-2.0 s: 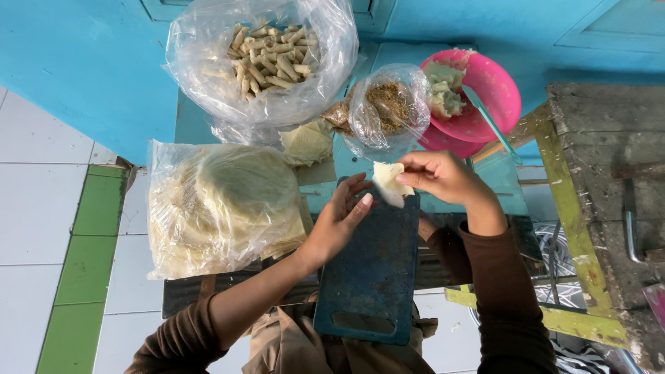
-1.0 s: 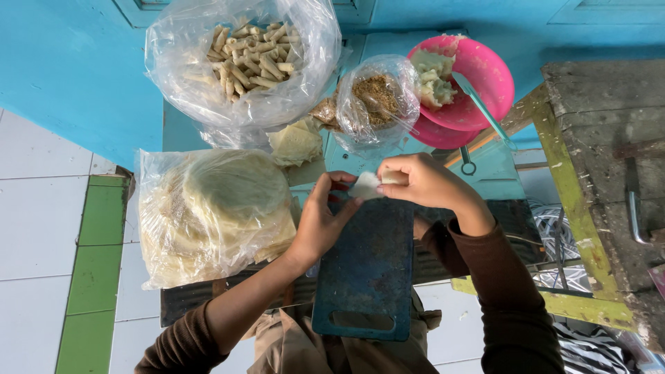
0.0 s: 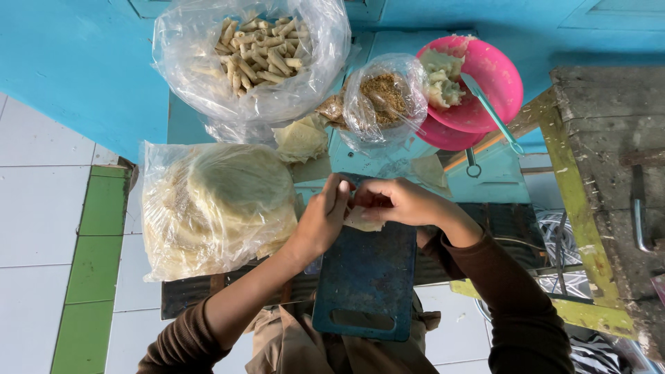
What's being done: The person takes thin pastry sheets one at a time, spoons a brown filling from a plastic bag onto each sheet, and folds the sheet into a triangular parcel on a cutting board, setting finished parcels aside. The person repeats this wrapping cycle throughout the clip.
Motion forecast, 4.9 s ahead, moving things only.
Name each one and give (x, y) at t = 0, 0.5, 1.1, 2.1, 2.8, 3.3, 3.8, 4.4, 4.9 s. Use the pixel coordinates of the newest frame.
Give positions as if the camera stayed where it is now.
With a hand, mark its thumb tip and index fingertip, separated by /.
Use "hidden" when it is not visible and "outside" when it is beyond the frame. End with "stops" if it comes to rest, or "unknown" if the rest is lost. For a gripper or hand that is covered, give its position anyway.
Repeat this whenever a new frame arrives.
left hand: (349, 188)/(348, 189) (351, 213)/(346, 194) (351, 215)/(336, 204) (349, 214)/(342, 195) stops
right hand: (365, 216)/(362, 203) (370, 212)/(372, 193) (367, 211)/(370, 193) (457, 114)/(445, 89) (438, 106)/(445, 95) (434, 101)/(439, 94) (435, 118)/(422, 111) (391, 205)/(367, 196) (391, 198)/(357, 196)

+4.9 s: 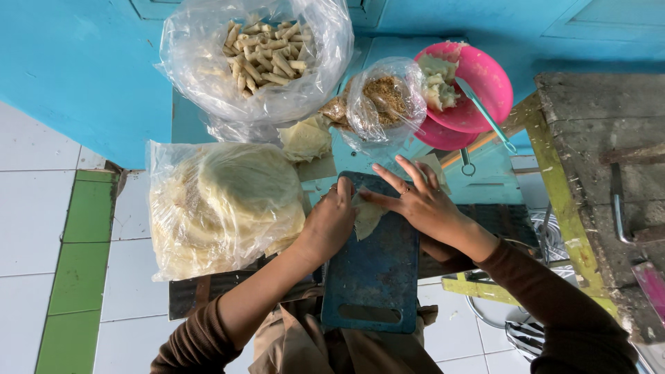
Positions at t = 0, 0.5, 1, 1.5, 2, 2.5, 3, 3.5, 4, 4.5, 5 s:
small clear plastic spoon: hidden hidden hidden (398, 117) (400, 119) (401, 122) (403, 151) (388, 208) (386, 214) (406, 116) (400, 126)
left hand: (357, 212)/(348, 193) (356, 211)/(348, 194) (356, 211)/(348, 194) (354, 209)/(349, 191) (354, 210)/(348, 192) (356, 210)/(350, 194) (355, 214)/(349, 191) (359, 223)/(349, 194) (352, 216)/(349, 195) (352, 216)/(347, 196) (350, 225)/(351, 206)
right hand: (395, 196)/(362, 194) (388, 194)/(371, 187) (397, 196)/(373, 191) (408, 129)/(416, 113) (410, 130)/(412, 115) (411, 127)/(415, 114) (433, 166)/(438, 152) (419, 215)/(421, 202) (423, 221)/(425, 208) (429, 123)/(435, 111) (382, 213)/(391, 206)

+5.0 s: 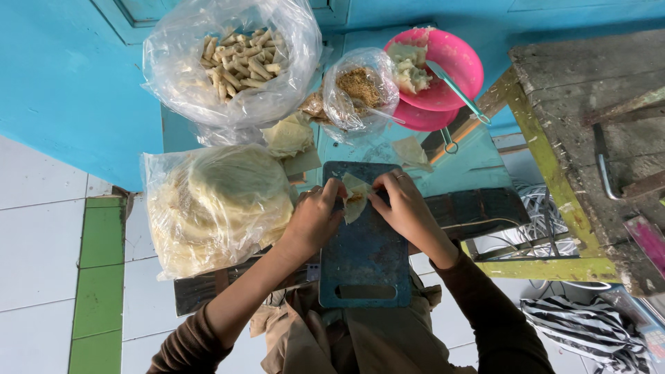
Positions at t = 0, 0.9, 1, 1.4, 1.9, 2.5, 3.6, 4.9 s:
left hand: (341, 211)/(339, 193) (343, 194)/(340, 191) (342, 194)/(338, 188) (342, 194)/(340, 180) (342, 198)/(344, 194) (344, 193)/(342, 191) stops
right hand: (371, 196)/(378, 188) (364, 214)/(360, 187) (364, 202)/(360, 183) (362, 197)/(362, 186) (363, 197)/(362, 191) (358, 207)/(360, 194) (356, 190)/(364, 172) (357, 191)/(357, 183)

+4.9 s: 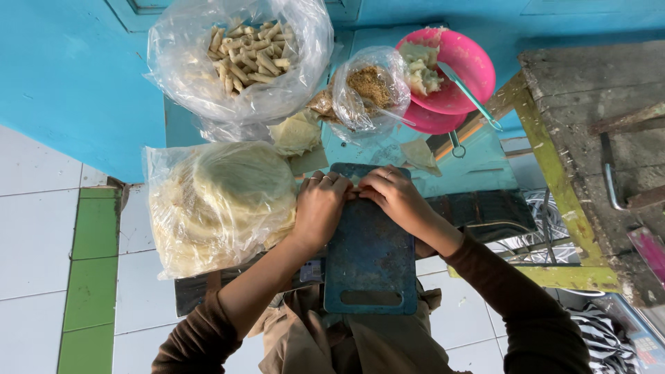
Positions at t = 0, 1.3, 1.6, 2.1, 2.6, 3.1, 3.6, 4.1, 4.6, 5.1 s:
thin pastry sheet: (354, 188) (363, 173) (361, 177) (266, 53) hidden hidden hidden hidden hidden hidden
thin pastry sheet: (419, 156) (419, 156) (419, 156) (419, 156) (419, 156) (419, 155) (362, 179) (366, 180) (356, 194) (363, 202)
dark blue cutting board: (371, 238) (371, 238) (371, 238) (372, 243) (372, 230) (370, 200) stops
left hand: (350, 192)/(345, 189) (351, 186)/(343, 157) (349, 181)/(351, 173) (391, 283)/(400, 246) (381, 307)/(420, 283) (393, 253)/(404, 216) (357, 191)/(359, 181) (356, 192)/(353, 190) (352, 192)/(341, 177) (354, 203)/(347, 184)
right hand: (364, 193)/(365, 186) (374, 174)/(365, 154) (373, 176)/(367, 160) (319, 65)/(320, 44) (436, 93)/(435, 87) (415, 146)/(418, 137) (367, 177)/(361, 167) (367, 163)/(362, 162) (370, 198)/(366, 194) (373, 205)/(373, 199)

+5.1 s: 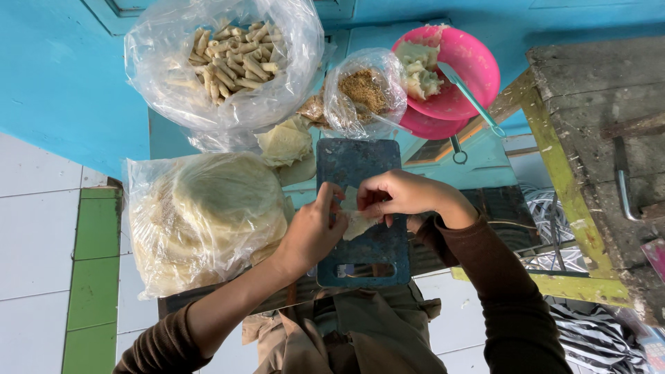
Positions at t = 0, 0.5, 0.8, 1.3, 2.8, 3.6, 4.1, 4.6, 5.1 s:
left hand: (346, 216)/(339, 196) (347, 214)/(334, 203) (345, 213)/(333, 209) (350, 212)/(339, 206) (345, 207)/(334, 191) (346, 207)/(336, 190) (348, 208)/(337, 195) stops
right hand: (367, 217)/(367, 211) (362, 207)/(364, 188) (414, 114)/(417, 110) (449, 105)/(428, 78) (385, 198)/(352, 191) (444, 88)/(420, 60) (446, 88)/(427, 86) (385, 188)/(355, 187) (379, 189)/(361, 185)

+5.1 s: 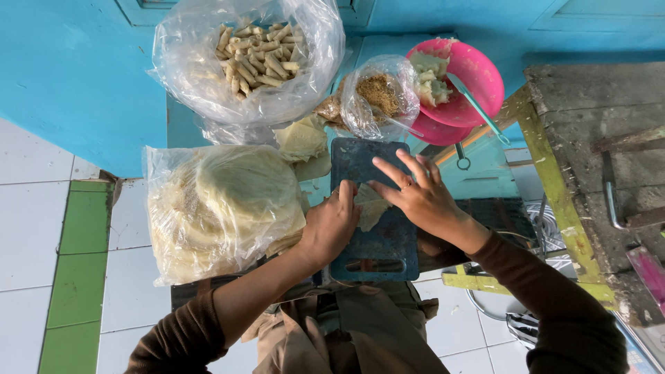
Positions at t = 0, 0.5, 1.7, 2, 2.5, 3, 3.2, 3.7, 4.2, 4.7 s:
small clear plastic spoon: (397, 122) (397, 122) (397, 122) (393, 121) (396, 121) (398, 118) (398, 118) (398, 117) (402, 148) (391, 204)
right hand: (389, 190)/(373, 184) (394, 193)/(368, 187) (409, 198)/(396, 195) (403, 129)/(418, 110) (406, 126)/(407, 120) (406, 119)/(404, 114) (407, 120)/(405, 113) (408, 120)/(405, 115) (426, 152)/(418, 152) (414, 209)/(409, 201)

